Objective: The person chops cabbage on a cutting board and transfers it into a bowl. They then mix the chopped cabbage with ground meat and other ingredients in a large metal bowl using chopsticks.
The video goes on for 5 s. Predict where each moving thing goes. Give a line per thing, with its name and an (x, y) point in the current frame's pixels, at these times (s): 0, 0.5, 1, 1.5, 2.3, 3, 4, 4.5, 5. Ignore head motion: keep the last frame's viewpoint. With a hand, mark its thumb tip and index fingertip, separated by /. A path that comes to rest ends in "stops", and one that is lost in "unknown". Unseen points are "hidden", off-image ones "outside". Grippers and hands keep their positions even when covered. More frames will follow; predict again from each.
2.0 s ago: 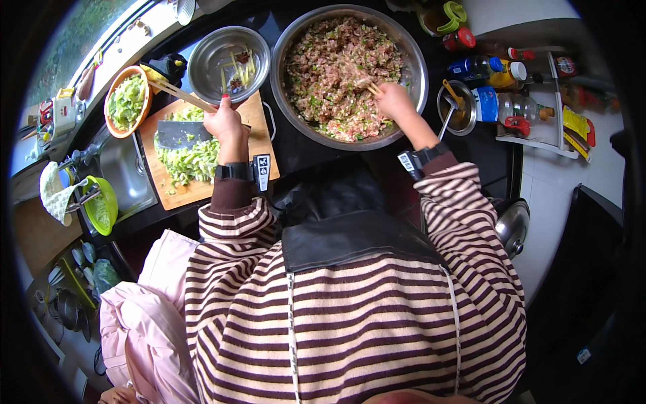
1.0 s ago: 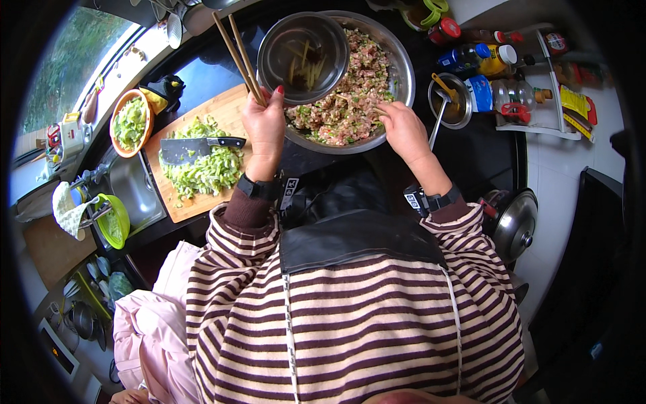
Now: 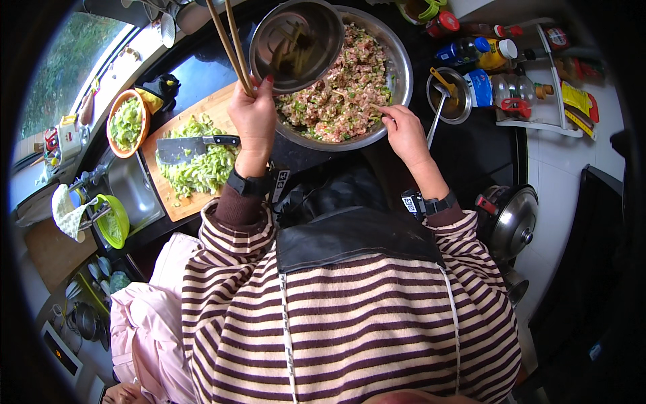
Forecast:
small steel bowl with spices: (296, 45) (280, 42) (271, 41) (266, 41) (228, 49) (219, 50) stops
pair of wooden chopsticks: (231, 46) (216, 48) (210, 49) (208, 51) (180, 78) (200, 75) (265, 53) stops
pair of wooden chopsticks coated with meat: (368, 105) (368, 106) (367, 106) (365, 107) (371, 105) (370, 100) (341, 119) (350, 121) (370, 105)
left hand: (269, 78)/(265, 83) (253, 73)/(248, 77) (244, 72)/(240, 74) (239, 71)/(234, 72) (217, 78)/(216, 82) (224, 79)/(232, 82) (267, 79)/(258, 70) stops
right hand: (386, 118)/(382, 110) (384, 118)/(381, 109) (382, 117)/(379, 109) (379, 116)/(375, 109) (386, 113)/(387, 100) (381, 101)/(388, 103) (364, 119)/(366, 118) (373, 125)/(375, 125) (383, 111)/(387, 112)

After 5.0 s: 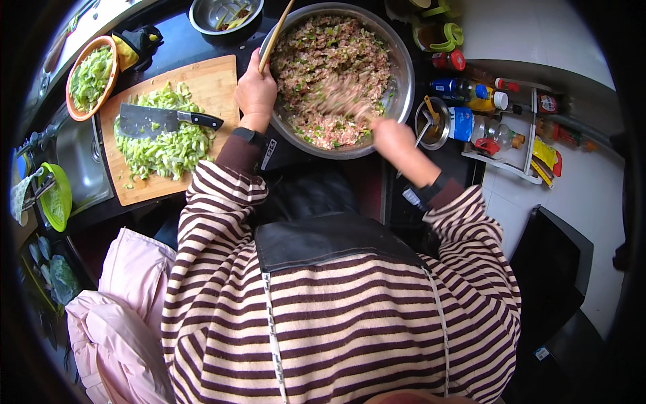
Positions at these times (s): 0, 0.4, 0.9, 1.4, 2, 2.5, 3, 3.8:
pair of wooden chopsticks coated with meat: (361, 115) (373, 59) (341, 125) (346, 73) (358, 114) (324, 111) (375, 40) (324, 121)
right hand: (374, 125)/(375, 126) (381, 69)/(387, 73) (359, 131)/(361, 133) (364, 89)/(362, 90) (369, 128)/(372, 131) (345, 119)/(348, 122) (398, 56)/(406, 59) (333, 127)/(337, 132)

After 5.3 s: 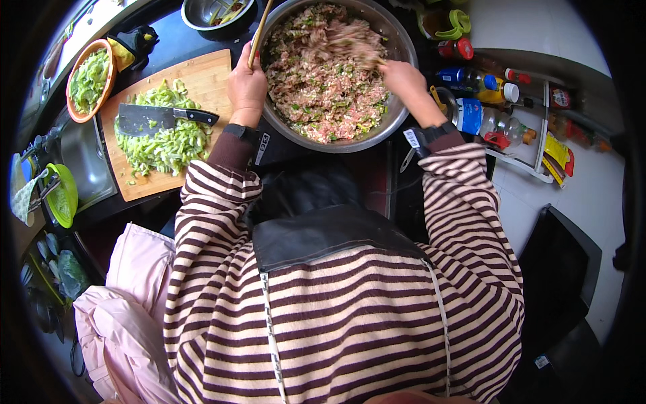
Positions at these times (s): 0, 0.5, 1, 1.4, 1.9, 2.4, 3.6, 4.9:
pair of wooden chopsticks coated with meat: (369, 58) (294, 39) (384, 65) (325, 82) (353, 116) (388, 73) (365, 53) (362, 114)
right hand: (383, 71)/(384, 75) (312, 31)/(317, 29) (408, 79)/(406, 78) (353, 98)/(350, 96) (374, 133)/(372, 134) (405, 94)/(402, 93) (385, 69)/(385, 67) (385, 126)/(385, 127)

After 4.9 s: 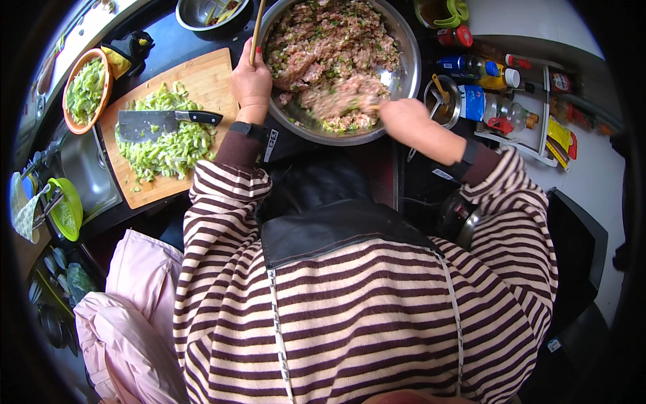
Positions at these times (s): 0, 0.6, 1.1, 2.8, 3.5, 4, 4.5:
pair of wooden chopsticks coated with meat: (365, 106) (366, 112) (386, 76) (357, 96) (352, 97) (391, 57) (337, 62)
right hand: (389, 117)/(389, 118) (388, 121)/(388, 122) (404, 90)/(404, 89) (378, 105)/(383, 107) (369, 101)/(368, 99) (408, 71)/(409, 71) (358, 75)/(357, 76)

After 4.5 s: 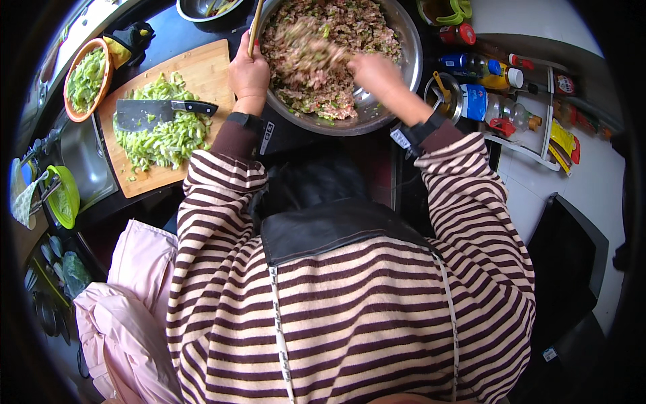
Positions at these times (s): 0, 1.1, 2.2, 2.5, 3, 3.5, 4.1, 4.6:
pair of wooden chopsticks: (255, 28) (256, 25) (258, 24) (257, 22) (258, 23) (259, 20) (300, 26) (346, 75)
pair of wooden chopsticks coated with meat: (336, 56) (331, 95) (394, 63) (342, 66) (376, 81) (369, 60) (370, 80) (373, 81)
left hand: (256, 43)/(251, 30) (257, 43)/(253, 30) (257, 44)/(252, 30) (256, 43)/(251, 30) (257, 42)/(253, 29) (258, 42)/(253, 29) (280, 61)/(266, 44) (317, 101)/(307, 103)
right hand: (357, 69)/(356, 70) (358, 103)/(357, 104) (410, 77)/(409, 77) (370, 80)/(369, 81) (392, 97)/(392, 98) (384, 74)/(392, 87) (371, 80)/(358, 84) (370, 77)/(357, 80)

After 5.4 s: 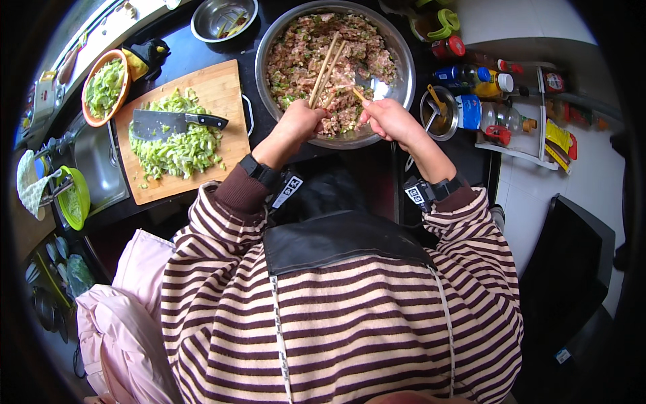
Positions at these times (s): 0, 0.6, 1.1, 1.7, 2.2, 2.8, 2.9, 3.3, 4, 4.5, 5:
pair of wooden chopsticks: (326, 71) (299, 51) (308, 53) (314, 47) (259, 44) (260, 39) (261, 36) (243, 38) stops
pair of wooden chopsticks coated with meat: (357, 94) (367, 106) (354, 100) (344, 92) (347, 77) (356, 44) (360, 49) (271, 37) (380, 71) (339, 34) (309, 72)
left hand: (327, 112)/(329, 118) (301, 95)/(308, 103) (293, 103)/(295, 110) (298, 94)/(298, 96) (265, 72)/(259, 64) (266, 67)/(262, 59) (265, 63)/(262, 56) (256, 58)/(262, 57) (259, 61)/(257, 58) stops
right hand: (363, 100)/(361, 121) (389, 141)/(393, 158) (377, 125)/(368, 137) (372, 103)/(372, 112) (378, 86)/(381, 86) (377, 47)/(377, 46) (384, 53)/(383, 51) (279, 29)/(281, 26) (399, 80)/(393, 78) (363, 42)/(364, 43) (339, 73)/(340, 75)

